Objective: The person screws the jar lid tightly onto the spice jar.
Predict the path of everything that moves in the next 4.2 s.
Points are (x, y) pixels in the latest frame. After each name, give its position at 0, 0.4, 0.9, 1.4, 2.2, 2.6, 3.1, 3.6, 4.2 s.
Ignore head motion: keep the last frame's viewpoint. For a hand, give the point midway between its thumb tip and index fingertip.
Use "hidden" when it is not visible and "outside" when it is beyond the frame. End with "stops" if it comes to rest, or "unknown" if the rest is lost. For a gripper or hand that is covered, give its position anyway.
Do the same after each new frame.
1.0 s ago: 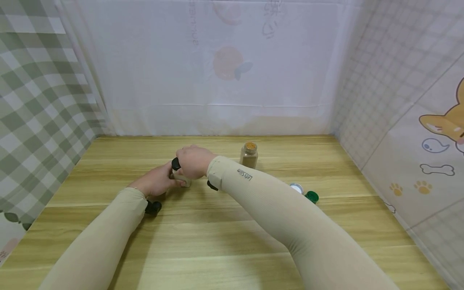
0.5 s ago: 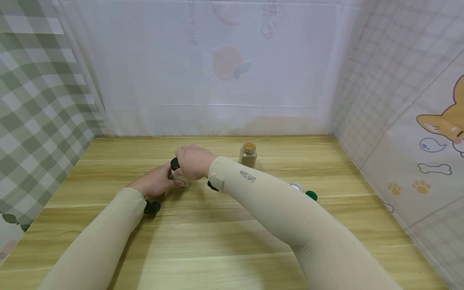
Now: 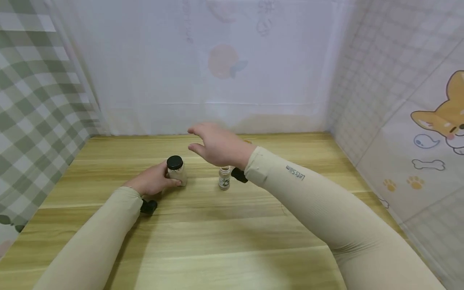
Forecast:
left hand: (185, 176) (185, 177) (185, 178) (184, 176) (185, 177) (184, 176) (185, 177) (180, 155) (204, 156)
right hand: (191, 139) (230, 138) (277, 163) (305, 195) (313, 200) stops

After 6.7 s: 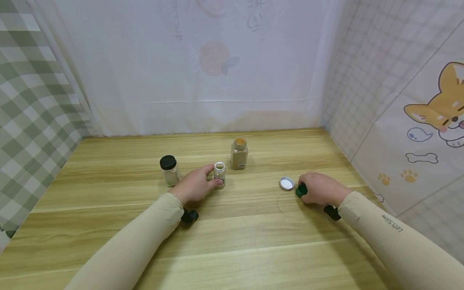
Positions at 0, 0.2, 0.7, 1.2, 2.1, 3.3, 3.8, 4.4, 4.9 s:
green jar lid: (301, 190) (302, 187) (295, 179) (283, 172) (265, 166) (242, 165) (233, 167) stops
right hand: (309, 196) (309, 194) (301, 185) (288, 180) (272, 170) (248, 170) (241, 172) stops

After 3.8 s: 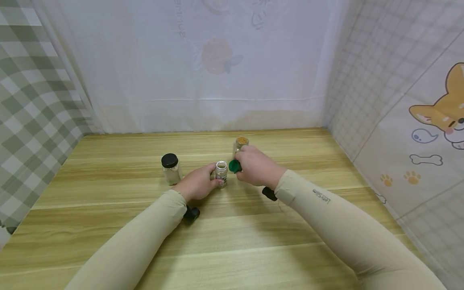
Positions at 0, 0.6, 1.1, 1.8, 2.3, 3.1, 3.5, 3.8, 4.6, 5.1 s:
green jar lid: (235, 166) (232, 166) (232, 165) (231, 163) (230, 163) (228, 162) (226, 163) (224, 163) stops
right hand: (243, 171) (239, 171) (239, 170) (237, 167) (235, 167) (232, 166) (229, 165) (228, 165) (224, 167) (224, 168)

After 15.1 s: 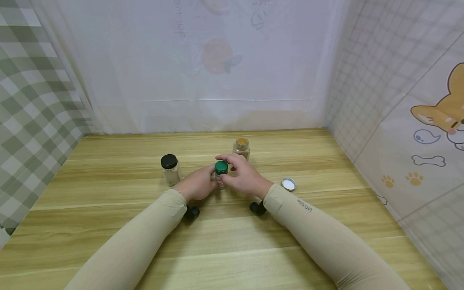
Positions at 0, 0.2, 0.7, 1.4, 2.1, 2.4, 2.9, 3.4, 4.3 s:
right hand: (222, 168) (222, 170) (222, 170) (221, 170) (221, 173) (222, 173) (223, 170) (239, 167) (271, 169)

